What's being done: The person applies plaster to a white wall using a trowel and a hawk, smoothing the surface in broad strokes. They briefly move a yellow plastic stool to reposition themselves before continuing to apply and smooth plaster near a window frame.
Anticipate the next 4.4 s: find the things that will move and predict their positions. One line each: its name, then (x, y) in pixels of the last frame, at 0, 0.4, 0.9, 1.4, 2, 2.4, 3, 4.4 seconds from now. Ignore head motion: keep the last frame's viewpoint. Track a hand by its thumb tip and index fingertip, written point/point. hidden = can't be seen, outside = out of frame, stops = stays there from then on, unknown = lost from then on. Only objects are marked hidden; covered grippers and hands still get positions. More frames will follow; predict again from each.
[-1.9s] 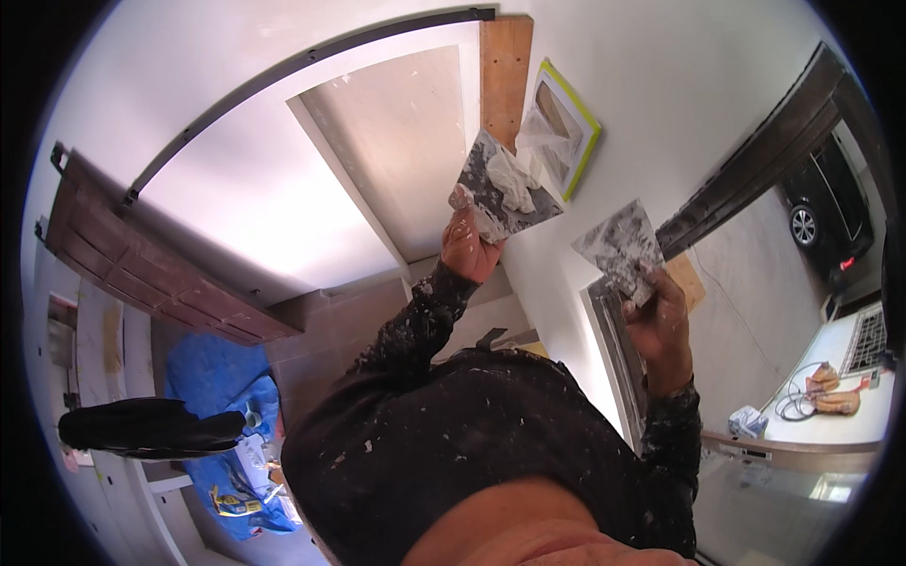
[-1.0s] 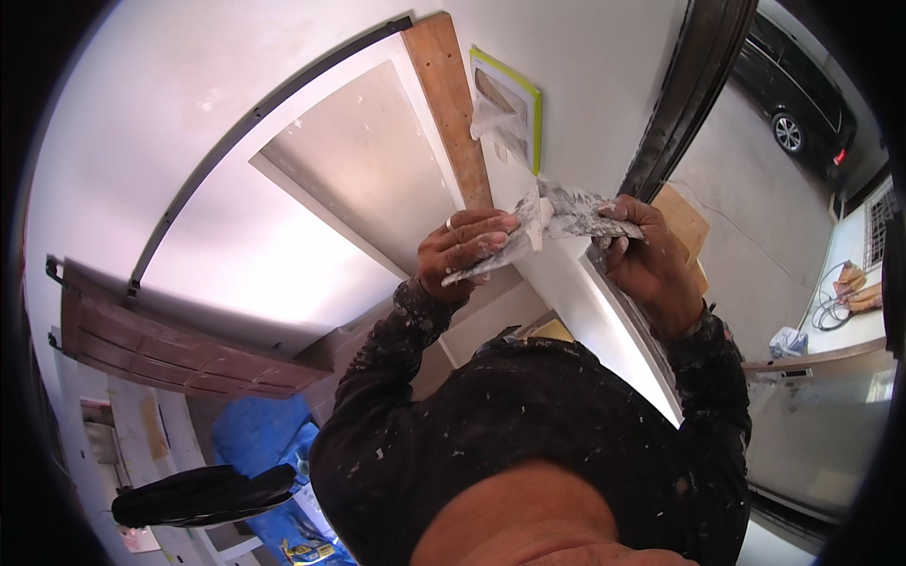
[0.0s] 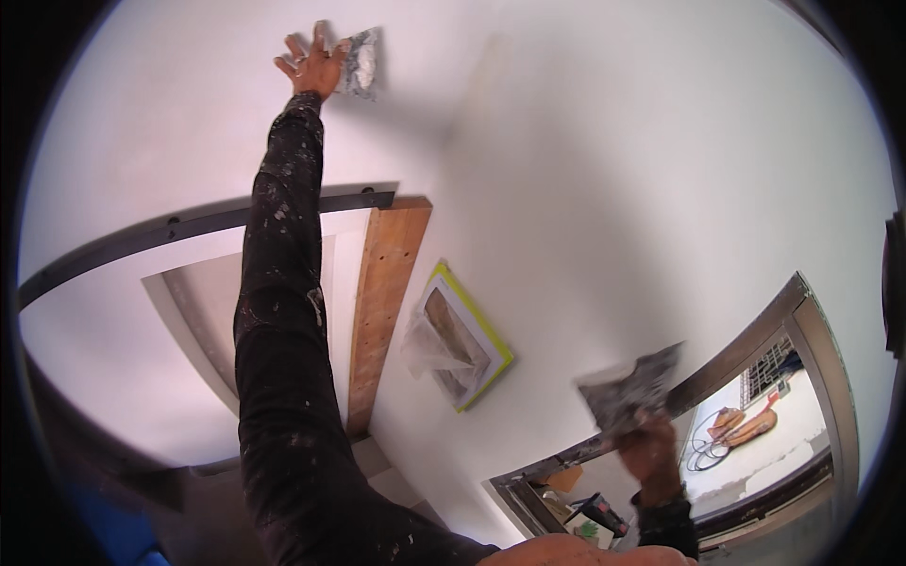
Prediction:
plaster-smeared metal scraper: (630, 392) (603, 109) (520, 21) (507, 21) (506, 33) (505, 41) (517, 29) (524, 3)
left hand: (347, 44)/(318, 23) (348, 55)/(331, 65) (348, 59)/(342, 62) (349, 58)/(351, 57) (348, 59)/(347, 55) (347, 57)/(347, 51) (348, 59)/(347, 55) (353, 58)/(344, 58)
right hand: (640, 411)/(628, 399) (646, 147)/(609, 107) (540, 32)/(516, 16) (509, 31)/(513, 27) (517, 44)/(503, 30) (509, 51)/(499, 38) (526, 38)/(512, 25) (534, 14)/(516, 2)

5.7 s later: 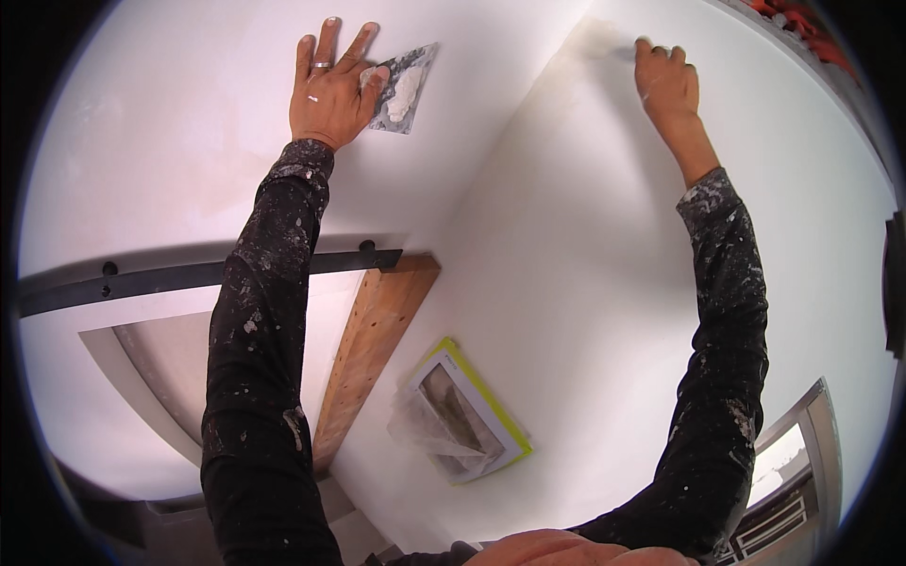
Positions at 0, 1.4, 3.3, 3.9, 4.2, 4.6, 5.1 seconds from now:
metal scraper with a lump of plaster: hidden (405, 96) (366, 132) outside outside outside outside
plaster-smeared metal scraper: (640, 52) (605, 60) (591, 550) outside outside (581, 547) outside
right hand: (650, 70)/(645, 57) (579, 60)/(581, 59) (601, 560)/(598, 557) outside outside (586, 562)/(582, 551) outside

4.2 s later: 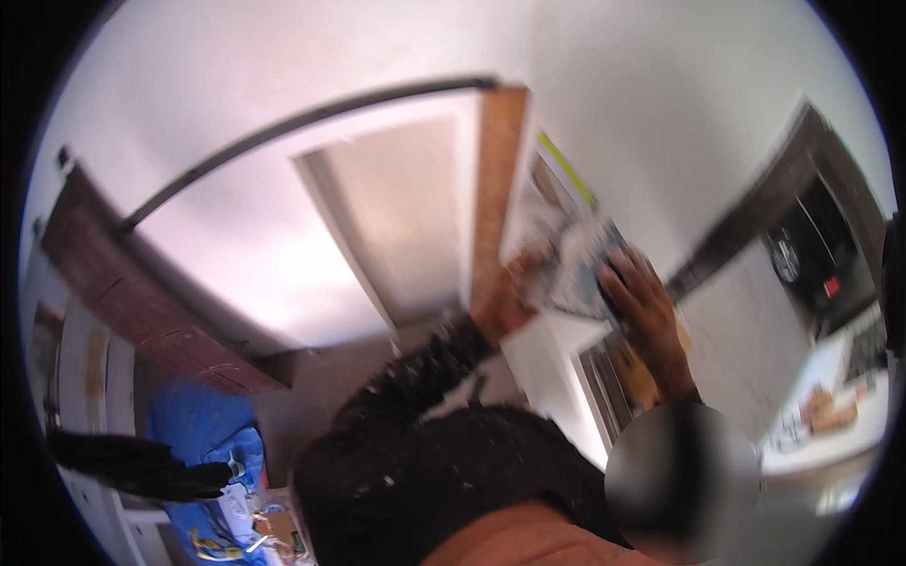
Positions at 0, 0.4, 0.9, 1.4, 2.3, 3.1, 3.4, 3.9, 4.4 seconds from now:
metal scraper with a lump of plaster: (549, 262) (532, 246) (528, 242) (567, 292) (444, 40) (436, 2) stops
plaster-smeared metal scraper: (590, 269) (627, 301) (614, 326) (618, 302) (616, 296) outside outside outside outside
left hand: (540, 243)/(568, 240) (504, 242)/(526, 234) (493, 271)/(512, 258) (543, 304)/(560, 292) (436, 35)/(435, 37) outside/(415, 4) stops
right hand: (608, 295)/(603, 271) (632, 325)/(628, 307) (637, 349)/(630, 335) (650, 311)/(641, 309) (633, 313)/(616, 298) outside outside outside outside

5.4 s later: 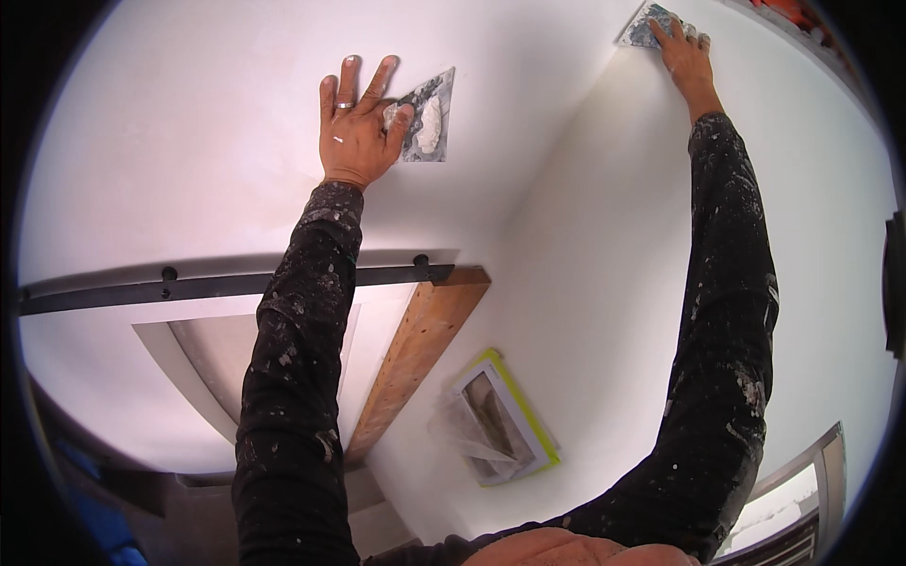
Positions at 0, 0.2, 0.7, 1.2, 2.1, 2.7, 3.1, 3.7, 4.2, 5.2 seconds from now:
metal scraper with a lump of plaster: (425, 119) (421, 119) (415, 117) (424, 120) (424, 118) (421, 117) (420, 119) (418, 115) (411, 116) (439, 497)
plaster-smeared metal scraper: (650, 28) (650, 28) (669, 53) (653, 24) (685, 17) (637, 78) (669, 17) (588, 132) (590, 137) outside
left hand: (413, 108)/(390, 107) (411, 108)/(388, 106) (404, 105)/(382, 105) (411, 108)/(388, 109) (413, 108)/(391, 110) (409, 107)/(388, 109) (416, 108)/(395, 110) (407, 106)/(385, 104) (407, 106)/(384, 103) (413, 497)/(421, 474)
right hand: (675, 47)/(656, 20) (674, 45)/(650, 17) (677, 50)/(678, 39) (677, 42)/(653, 13) (692, 25)/(685, 10) (627, 93)/(625, 85) (671, 24)/(668, 17) (574, 138)/(579, 133) (575, 154)/(579, 143) outside

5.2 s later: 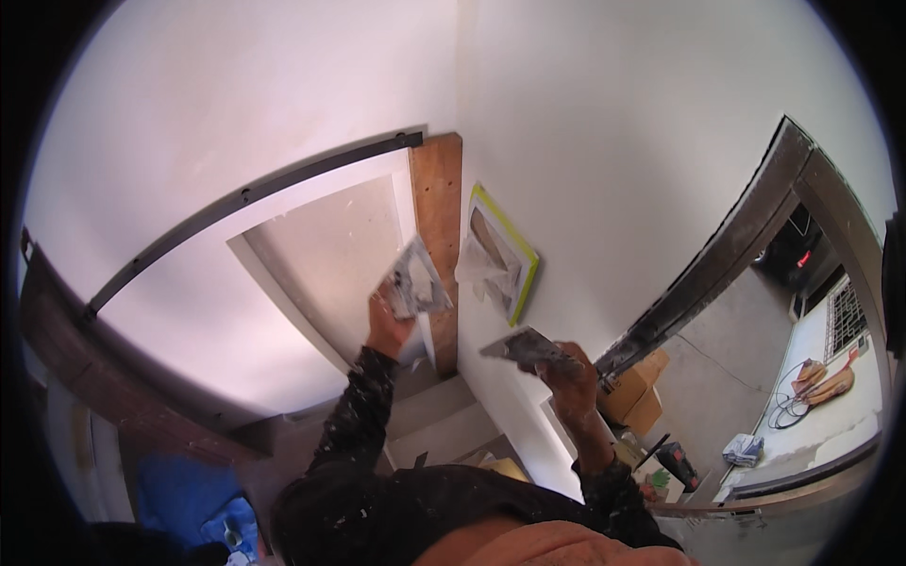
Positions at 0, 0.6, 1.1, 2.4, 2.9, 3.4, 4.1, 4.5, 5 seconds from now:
metal scraper with a lump of plaster: (415, 282) (422, 347) (375, 394) (346, 91) (355, 78) stops
plaster-smeared metal scraper: (525, 350) (472, 386) (472, 377) (488, 374) (469, 221) (435, 101) (416, 95) (438, 85) (435, 95)
left hand: (390, 276)/(398, 261) (407, 351)/(435, 334) (350, 381)/(368, 368) (345, 79)/(331, 62) (349, 72)/(325, 47) (346, 71)/(329, 56) (343, 71)/(328, 59) (343, 71)/(327, 61) (343, 72)/(323, 50)
right hand: (539, 366)/(541, 347) (496, 401)/(473, 387) (503, 383)/(465, 380) (489, 388)/(489, 372) (466, 236)/(467, 228) (416, 116)/(440, 100) (404, 110)/(427, 95) (420, 96)/(447, 86) (419, 105)/(440, 91)

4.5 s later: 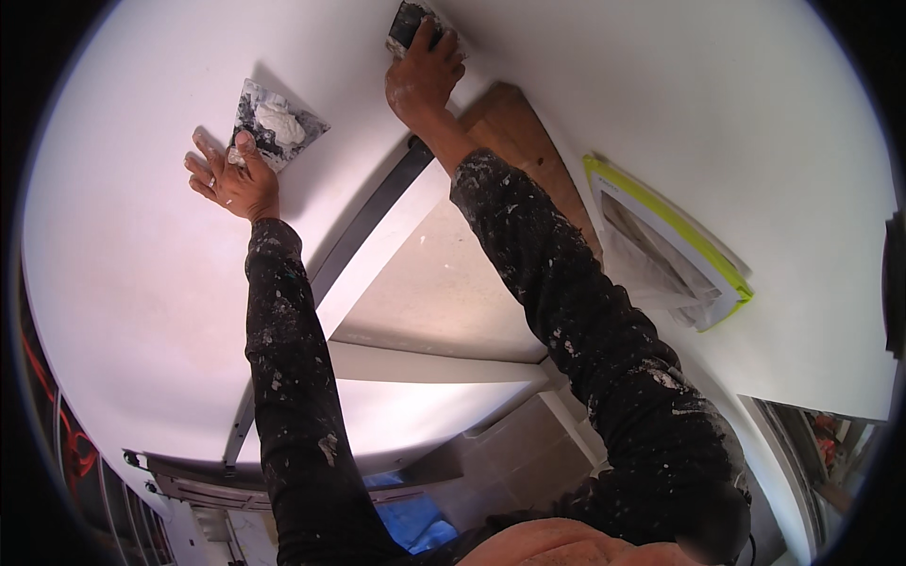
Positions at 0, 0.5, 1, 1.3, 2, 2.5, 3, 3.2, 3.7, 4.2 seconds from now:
plaster-smeared metal scraper: (418, 30) (423, 46) (403, 32) (399, 25) (396, 24) (400, 37) (394, 12) (387, 11) (374, 49) (386, 40)
left hand: (245, 134)/(232, 133) (248, 135)/(207, 132) (248, 134)/(213, 131) (248, 135)/(237, 133) (247, 135)/(239, 134) (247, 135)/(238, 135) (248, 133)/(234, 132) (249, 134)/(241, 135) (249, 137)/(225, 134) (250, 134)/(235, 139)
right hand: (403, 63)/(432, 21) (413, 77)/(427, 36) (398, 65)/(405, 21) (390, 39)/(405, 3) (370, 24)/outside (388, 65)/(385, 26) (377, 33)/outside (358, 17)/outside (366, 80)/(366, 36) (371, 70)/(378, 26)

